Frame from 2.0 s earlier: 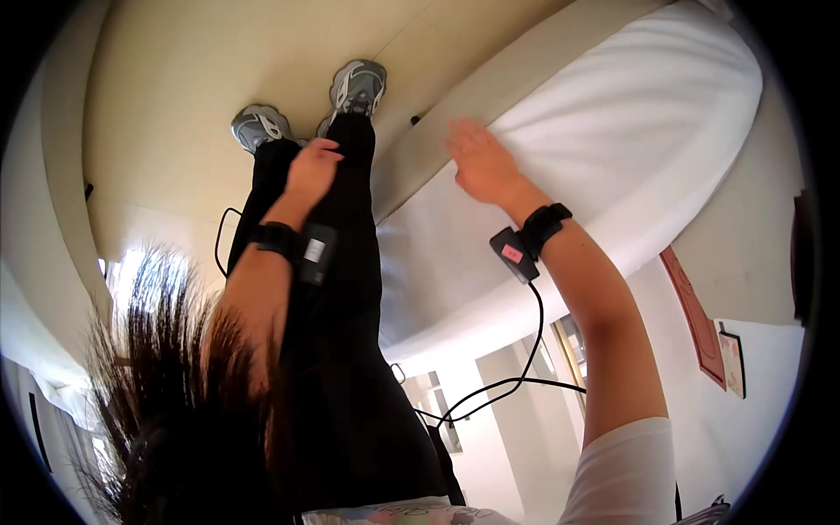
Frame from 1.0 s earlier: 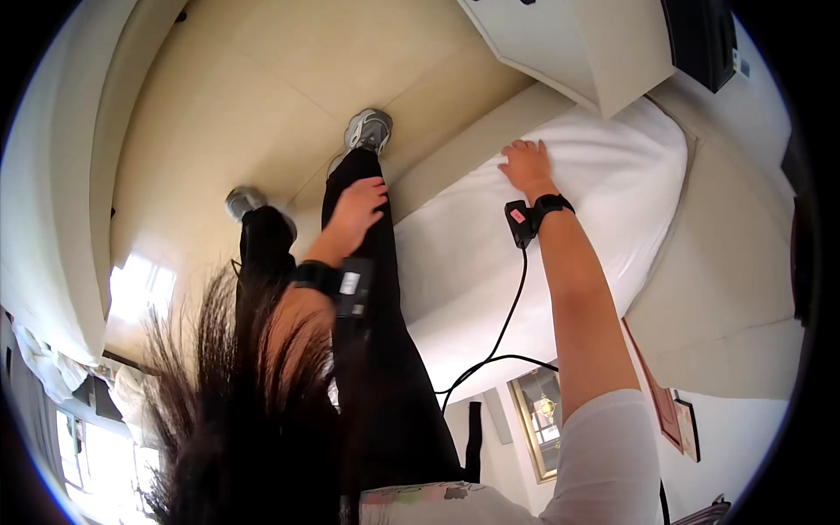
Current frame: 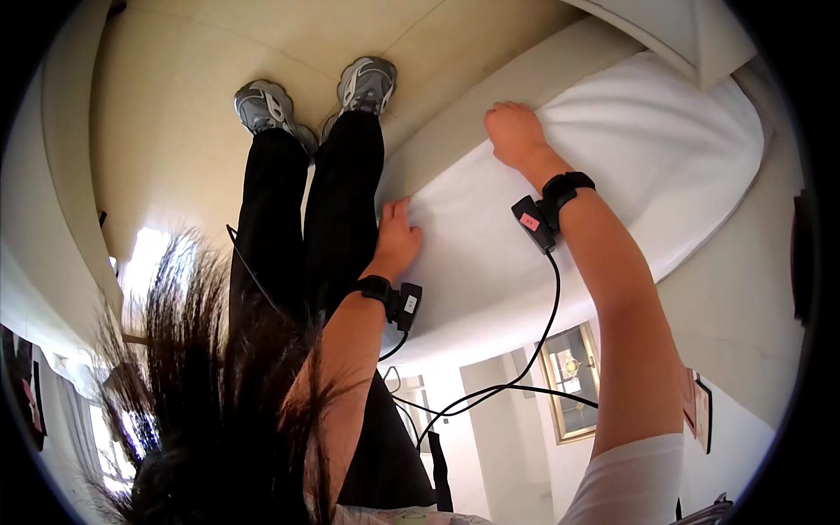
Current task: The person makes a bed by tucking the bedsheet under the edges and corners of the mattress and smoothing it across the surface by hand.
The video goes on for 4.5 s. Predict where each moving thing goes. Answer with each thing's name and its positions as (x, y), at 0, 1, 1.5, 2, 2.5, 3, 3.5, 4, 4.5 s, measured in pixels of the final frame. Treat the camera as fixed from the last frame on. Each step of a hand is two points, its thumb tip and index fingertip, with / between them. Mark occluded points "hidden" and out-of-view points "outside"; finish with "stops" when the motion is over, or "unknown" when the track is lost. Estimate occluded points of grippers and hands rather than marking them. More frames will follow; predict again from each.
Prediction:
white bedsheet: (551, 236) (571, 207) (572, 187) (569, 222) (588, 280) (595, 258) (591, 252) (604, 235) (610, 221)
left hand: (411, 227)/(407, 200) (422, 215)/(413, 199) (427, 208)/(430, 181) (431, 193)/(433, 194) (271, 117)/(289, 104) (414, 134)/(418, 110) (456, 192)/(431, 164) (445, 196)/(433, 169) (436, 196)/(431, 179)
right hand: (499, 135)/(494, 133) (476, 166)/(467, 162) (478, 157)/(479, 154) (571, 85)/(571, 85) (585, 144)/(582, 123) (572, 92)/(572, 70) (560, 70)/(568, 53) (482, 154)/(476, 143) (488, 138)/(484, 135)

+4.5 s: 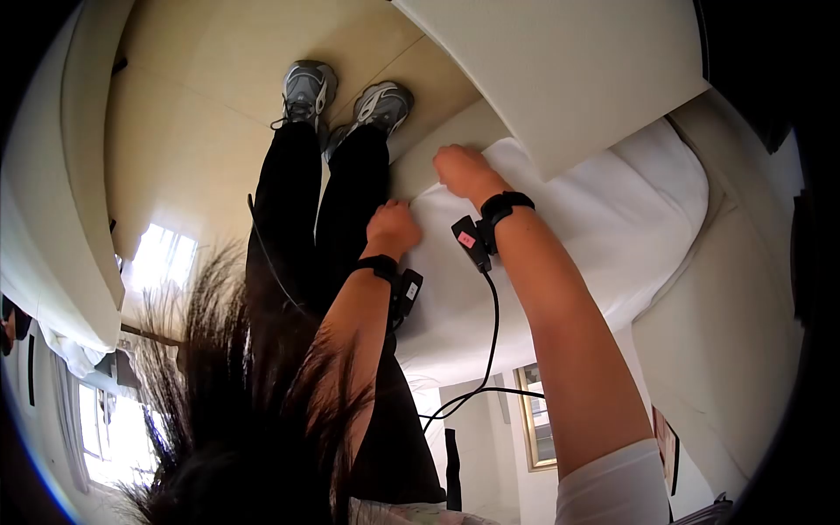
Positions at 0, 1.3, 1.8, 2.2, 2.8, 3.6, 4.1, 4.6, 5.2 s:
white bedsheet: (558, 243) (560, 247) (544, 281) (547, 276) (552, 279) (551, 273) (548, 276) (578, 265) (577, 261)
left hand: (405, 223)/(403, 209) (426, 218)/(428, 203) (455, 197)/(453, 183) (445, 208)/(440, 203) (443, 233)/(436, 218) (462, 209)/(455, 190) (497, 191)/(498, 162) (491, 194)/(477, 177) (555, 171)/(547, 148)
right hand: (451, 175)/(447, 172) (467, 169)/(467, 166) (562, 151)/(560, 146) (561, 144)/(560, 139) (562, 136)/(562, 128) (530, 151)/(530, 140) (517, 132)/(518, 120) (607, 111)/(608, 99) (598, 124)/(600, 109)

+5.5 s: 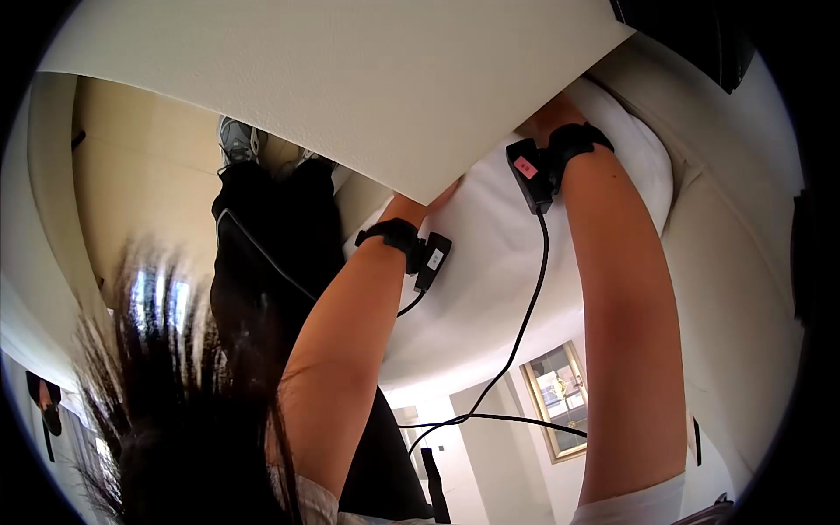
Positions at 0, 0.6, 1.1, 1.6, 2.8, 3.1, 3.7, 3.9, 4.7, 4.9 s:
white bedsheet: (505, 262) (502, 255) (516, 260) (515, 263) (538, 311) (519, 311) (519, 308) (527, 312) (526, 315) (518, 317)
left hand: (461, 164)/(452, 141) (442, 172)/(440, 157) (462, 174)/(462, 158) (457, 176)/(455, 157) (482, 220)/(481, 201) (462, 218)/(463, 195) (501, 194)/(486, 185) (494, 196)/(480, 189) stops
right hand: (510, 112)/(513, 94) (503, 97)/(509, 77) (492, 91)/(498, 75) (512, 90)/(520, 64) (537, 151)/(527, 134) (540, 147)/(540, 126) (515, 107)/(516, 87) (531, 105)/(532, 75) (544, 142)/(539, 115) (545, 138)/(543, 114)

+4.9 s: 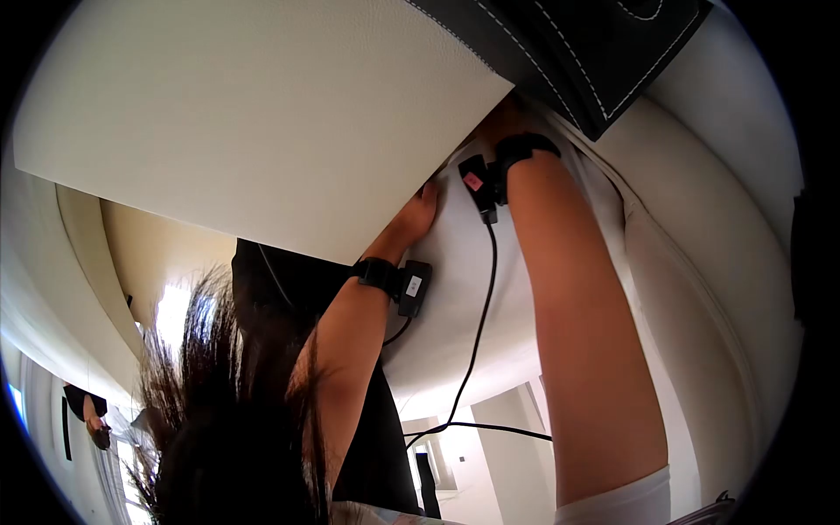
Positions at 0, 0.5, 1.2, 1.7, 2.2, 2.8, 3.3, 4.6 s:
white bedsheet: (472, 295) (472, 300) (498, 294) (526, 287) (509, 274) (554, 244) (537, 292) (457, 340)
left hand: (425, 181)/(422, 173) (427, 181)/(424, 179) (417, 227)/(421, 209) (422, 225)/(427, 219) (428, 221)/(433, 219) (418, 229)/(417, 224) (318, 245)/(324, 241) (316, 378)/(323, 370)
right hand: (461, 114)/(461, 93) (454, 100)/(460, 83) (474, 149)/(478, 118) (537, 142)/(547, 124) (523, 107)/(530, 99) (495, 122)/(499, 116) (446, 252)/(436, 229) (356, 322)/(359, 306)

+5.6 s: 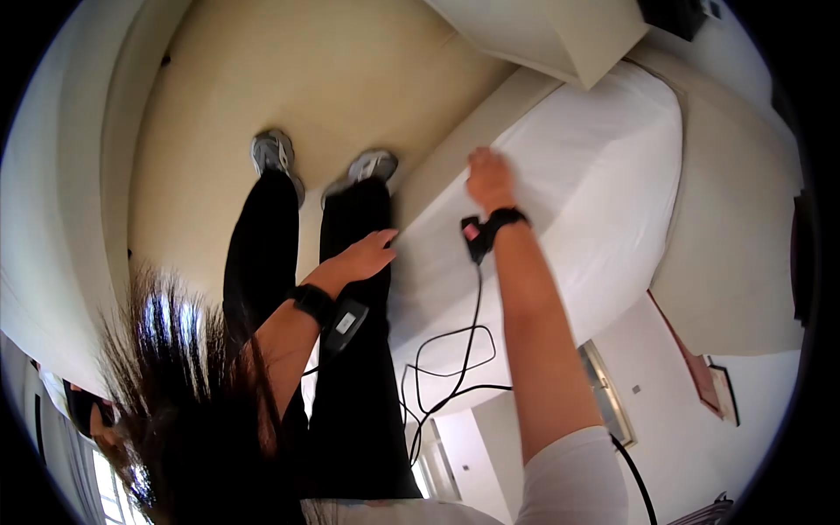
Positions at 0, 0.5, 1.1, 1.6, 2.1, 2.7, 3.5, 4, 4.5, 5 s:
white bedsheet: (571, 217) (573, 201) (571, 203) (544, 229) (569, 198) (556, 233) (609, 258) (615, 242) (614, 233) (609, 231)
left hand: (390, 256)/(395, 236) (430, 238)/(422, 218) (428, 230)/(425, 221) (420, 226)/(417, 214) (450, 223)/(451, 202) (441, 228)/(436, 213) (531, 225)/(510, 206) (593, 203)/(583, 196) (591, 185)/(582, 180) (581, 200)/(577, 193)
right hand: (472, 174)/(472, 162) (478, 173)/(472, 172) (456, 184)/(452, 181) (525, 139)/(517, 140) (485, 151)/(480, 149) (574, 103)/(572, 91) (540, 203)/(537, 197) (623, 112)/(624, 100) (628, 98)/(629, 89) (582, 140)/(586, 122)

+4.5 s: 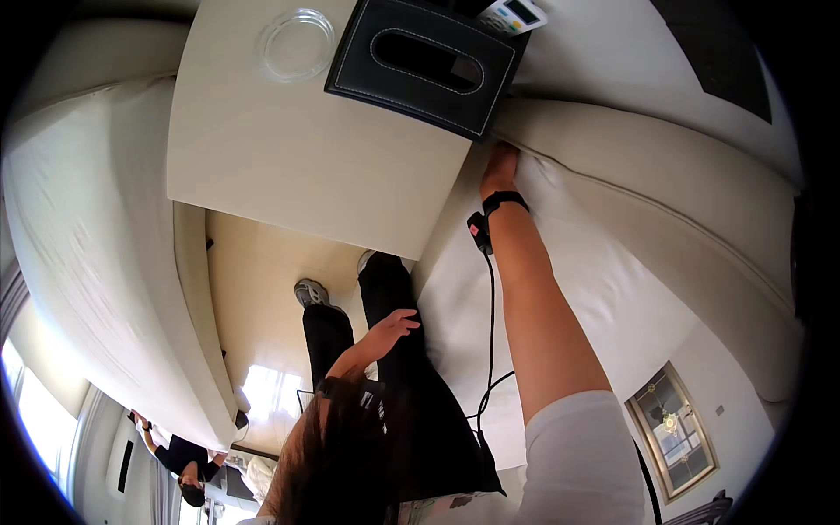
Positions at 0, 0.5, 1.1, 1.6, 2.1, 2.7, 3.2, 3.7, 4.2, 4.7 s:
white bedsheet: (571, 295) (558, 299) (535, 339) (550, 365) (572, 323) (552, 316) (550, 318) (567, 294) (557, 314) (554, 324)
left hand: (407, 323)/(416, 312) (407, 336)/(418, 323) (323, 400)/(329, 391) (338, 395)/(344, 389) (401, 342)/(414, 335) (430, 289)/(444, 286) (441, 283)/(452, 276) (415, 295)/(425, 292) (387, 291)/(398, 291) (354, 284)/(360, 284)
right hand: (499, 156)/(503, 139) (456, 242)/(459, 216) (389, 368)/(387, 365) (386, 385)/(385, 382) (455, 284)/(447, 274) (497, 186)/(499, 170) (485, 175)/(478, 153) (475, 198)/(476, 187) (475, 227)/(473, 202) (469, 199)/(472, 191)

